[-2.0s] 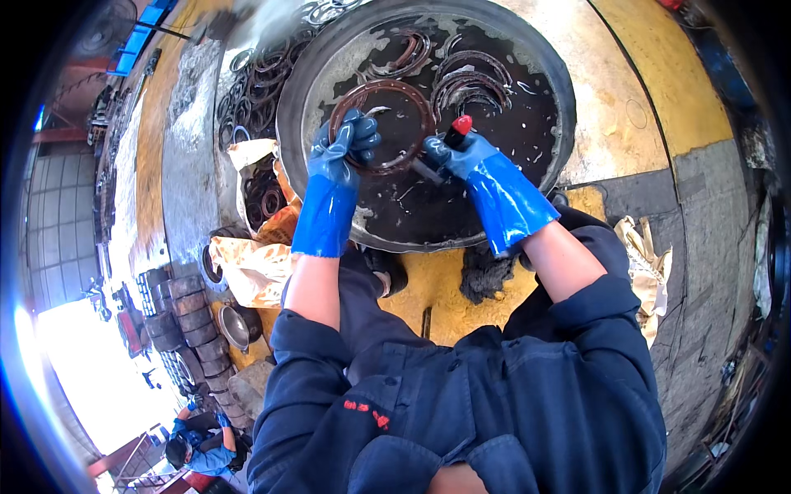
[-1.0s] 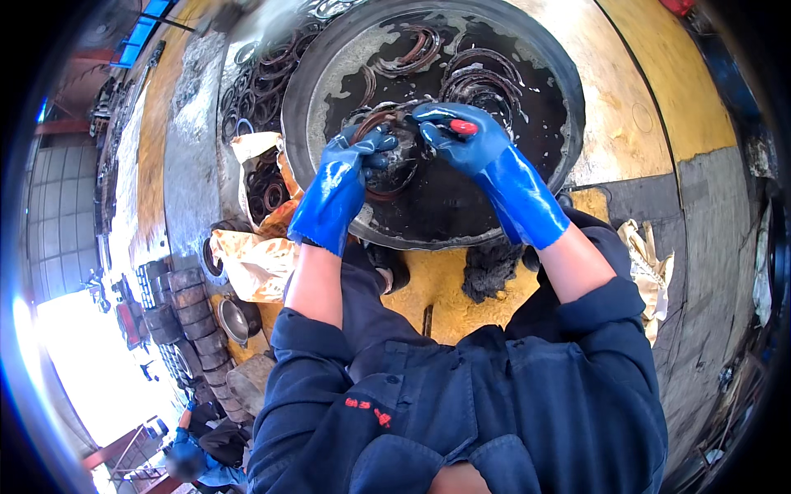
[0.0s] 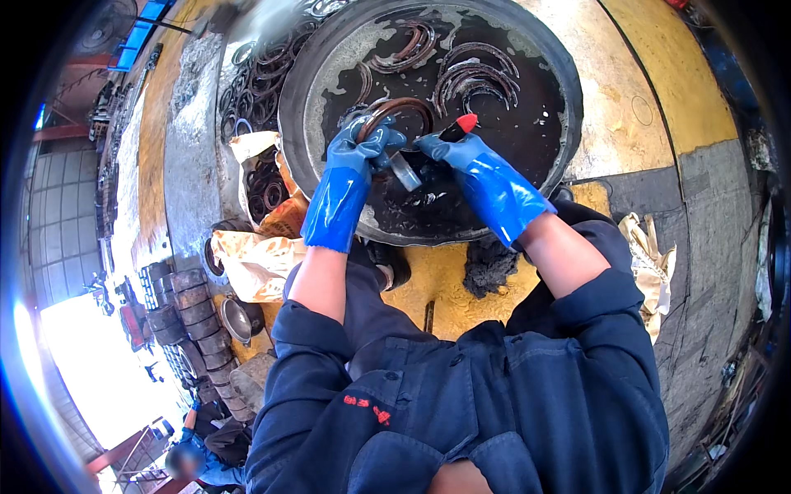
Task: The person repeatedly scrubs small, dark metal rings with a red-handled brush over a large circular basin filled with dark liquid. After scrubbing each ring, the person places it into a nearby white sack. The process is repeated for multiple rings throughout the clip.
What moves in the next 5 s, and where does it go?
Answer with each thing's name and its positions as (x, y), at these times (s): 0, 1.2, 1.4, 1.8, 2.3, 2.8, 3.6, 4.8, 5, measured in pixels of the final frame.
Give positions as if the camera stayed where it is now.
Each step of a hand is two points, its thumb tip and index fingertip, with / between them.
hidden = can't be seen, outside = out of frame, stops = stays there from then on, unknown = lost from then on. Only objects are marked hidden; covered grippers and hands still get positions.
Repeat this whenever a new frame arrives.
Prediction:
brush with red-tipped black handle: (434, 148) (467, 123) (442, 112) (444, 145) (441, 146) (456, 132) (474, 77) (471, 104) (440, 123)
dark reddish metal ring: (395, 137) (378, 148) (384, 147) (378, 132) (390, 130) (378, 126) (382, 112) hidden hidden
left hand: (384, 130)/(388, 122) (362, 131)/(368, 124) (363, 130)/(369, 123) (361, 119)/(366, 112) (373, 113)/(390, 115) (397, 166)/(399, 156) (414, 148)/(417, 137) (276, 275)/(249, 264) (263, 285)/(261, 289)
right hand: (421, 141)/(418, 142) (445, 123)/(447, 116) (432, 109)/(430, 101) (439, 135)/(442, 139) (427, 148)/(431, 137) (450, 141)/(439, 125) (474, 86)/(473, 74) (468, 98)/(467, 90) (454, 122)/(450, 113)

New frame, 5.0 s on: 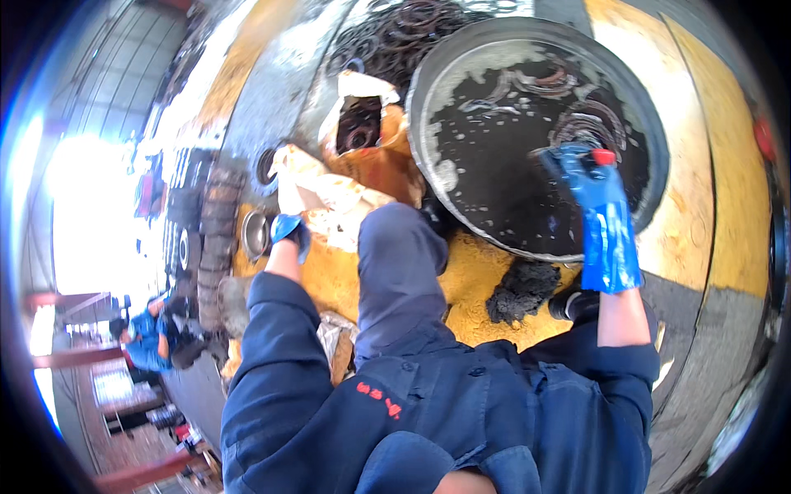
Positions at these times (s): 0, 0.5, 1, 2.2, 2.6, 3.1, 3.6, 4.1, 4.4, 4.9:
brush with red-tipped black handle: (573, 158) (555, 207) (539, 220) (563, 157) (590, 177) (584, 156) (571, 157) (534, 202) (547, 221) (557, 184)
dark reddish metal ring: hidden hidden hidden (527, 180) (532, 175) (536, 176) (540, 175) (522, 181) (529, 171) (530, 143)
left hand: (337, 201)/(332, 203) (503, 122)/(500, 122) (584, 139)/(573, 126) (521, 167)/(525, 163) (520, 161)/(520, 156) (526, 163)/(528, 156) (527, 154)/(531, 157) (513, 168)/(516, 170) (520, 149)/(521, 155) (514, 125)/(518, 135)
right hand: (584, 164)/(584, 155) (551, 214)/(552, 209) (544, 230)/(543, 222) (551, 152)/(547, 149) (580, 168)/(584, 173) (574, 145)/(568, 147) (562, 148)/(557, 148) (523, 203)/(517, 186) (548, 222)/(542, 206) (551, 180)/(552, 171)

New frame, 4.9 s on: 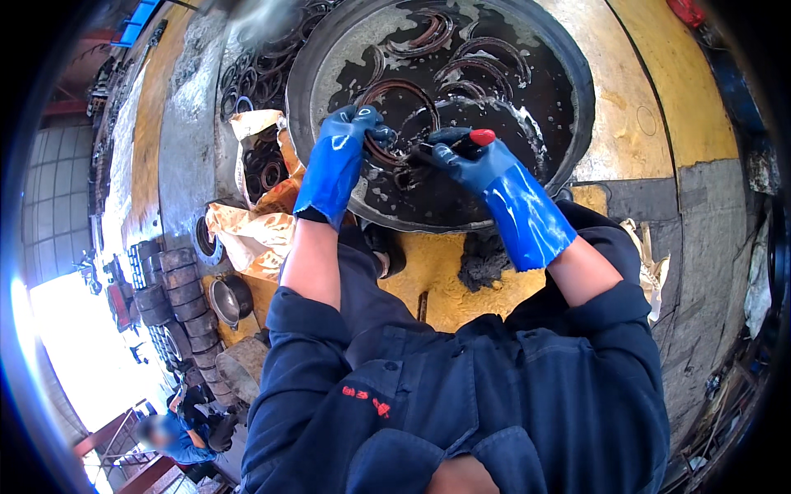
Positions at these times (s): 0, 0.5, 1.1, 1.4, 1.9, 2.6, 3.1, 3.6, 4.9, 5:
brush with red-tipped black handle: (447, 148) (490, 112) (469, 130) (453, 127) (457, 139) (464, 132) (469, 129) (455, 146) (478, 106) (464, 98)
dark reddish metal ring: (398, 121) (403, 142) (400, 124) (411, 135) (422, 131) (426, 120) (396, 88) (423, 136) (399, 131) (400, 132)
left hand: (372, 111)/(381, 118) (379, 122)/(383, 130) (383, 110)/(386, 117) (400, 123)/(391, 126) (406, 124)/(398, 127) (405, 118)/(399, 114) (370, 104)/(376, 99) (417, 135)/(418, 101) (381, 112)/(385, 105) (387, 114)/(391, 107)
right hand: (438, 148)/(435, 137) (469, 112)/(472, 109) (455, 127)/(458, 130) (437, 138)/(437, 134) (437, 136)/(440, 139) (445, 126)/(446, 129) (453, 121)/(457, 126) (452, 149)/(453, 134) (457, 106)/(460, 101) (448, 97)/(446, 86)

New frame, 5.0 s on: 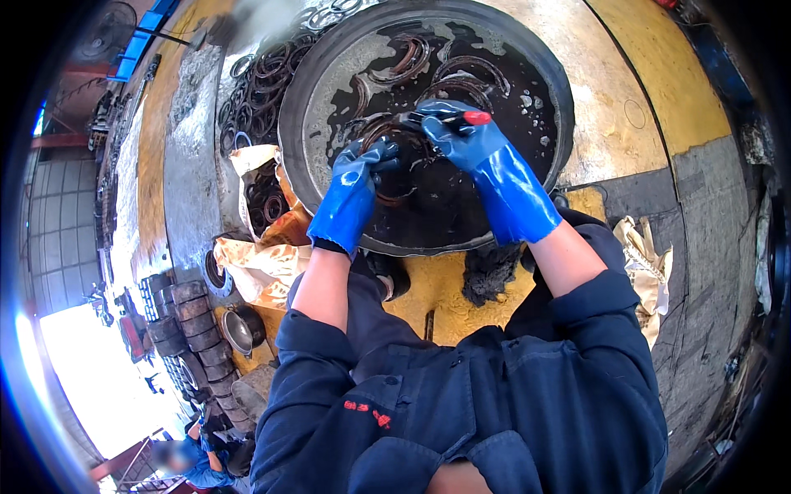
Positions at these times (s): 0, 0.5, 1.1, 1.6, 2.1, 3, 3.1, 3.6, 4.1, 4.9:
brush with red-tipped black handle: (445, 121) (442, 163) (441, 151) (439, 144) (458, 138) (475, 123) (450, 128) (464, 111) (474, 125) (455, 127)
dark reddish metal ring: (389, 159) (386, 145) (411, 149) (405, 147) (383, 133) (392, 163) (390, 164) (398, 142) (388, 137) (389, 150)
left hand: (375, 143)/(379, 136) (376, 134)/(378, 126) (404, 143)/(407, 135) (397, 141)/(401, 132) (367, 129)/(369, 119) (386, 151)/(386, 142) (385, 150)/(385, 141) (396, 156)/(395, 138) (365, 135)/(362, 121) (377, 139)/(377, 128)
right hand: (429, 122)/(427, 111) (426, 158)/(427, 160) (424, 154)/(430, 154) (433, 146)/(434, 134) (434, 140)/(443, 145) (454, 128)/(461, 127) (436, 132)/(433, 124) (451, 103)/(450, 99) (473, 110)/(474, 116) (440, 132)/(441, 128)

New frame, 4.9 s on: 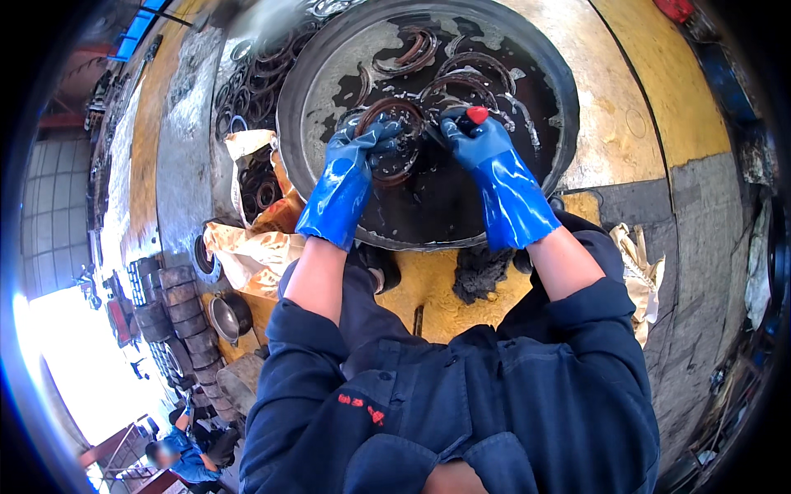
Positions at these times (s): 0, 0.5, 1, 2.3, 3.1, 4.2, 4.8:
brush with red-tipped black handle: (459, 122) (445, 129) (437, 153) (444, 154) (470, 115) (429, 161) (441, 160)
dark reddish metal ring: (389, 141) (395, 139) (409, 137) (413, 166) (412, 164) (397, 161) (393, 138)
left hand: (379, 129)/(379, 118) (387, 127)/(388, 116) (403, 132)/(405, 120) (393, 141)/(399, 152) (399, 153)/(404, 143) (391, 144)/(399, 144) (377, 124)/(387, 124)
right hand: (443, 126)/(444, 122) (432, 132)/(430, 126) (428, 142)/(428, 144) (422, 166)/(424, 166) (448, 117)/(447, 114) (410, 163)/(412, 171) (426, 157)/(423, 152)

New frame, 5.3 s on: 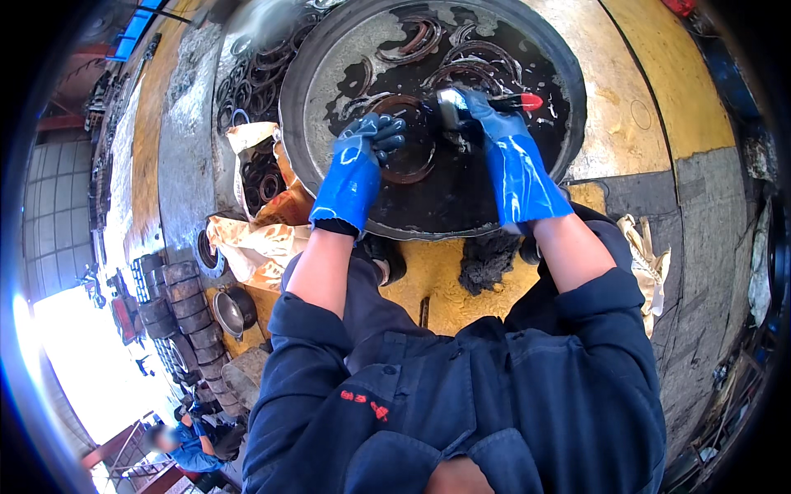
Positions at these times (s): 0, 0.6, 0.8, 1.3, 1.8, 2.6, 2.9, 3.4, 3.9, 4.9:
brush with red-tipped black handle: (482, 106) (445, 120) (435, 137) (440, 137) (441, 142) (463, 128) (464, 130) (458, 146) (462, 136) (456, 174)
dark reddish metal ring: (399, 138) (397, 123) (405, 125) (415, 113) (403, 121) (214, 256) (247, 260) (267, 254) hidden hidden
left hand: (379, 113)/(388, 111) (388, 118)/(397, 114) (392, 119)/(400, 115) (388, 123)/(395, 117) (388, 138)/(393, 129) (241, 254)/(225, 248) (265, 275)/(249, 258) (272, 255)/(265, 250) (258, 293)/(260, 284) (439, 91)/(418, 73)
right hand: (479, 110)/(478, 117) (433, 124)/(432, 114) (434, 127)/(436, 112) (433, 122)/(423, 123) (453, 125)/(440, 97) (449, 127)/(447, 107) (450, 132)/(448, 114) (451, 147)/(444, 127) (454, 137)/(451, 119) (460, 183)/(460, 174)

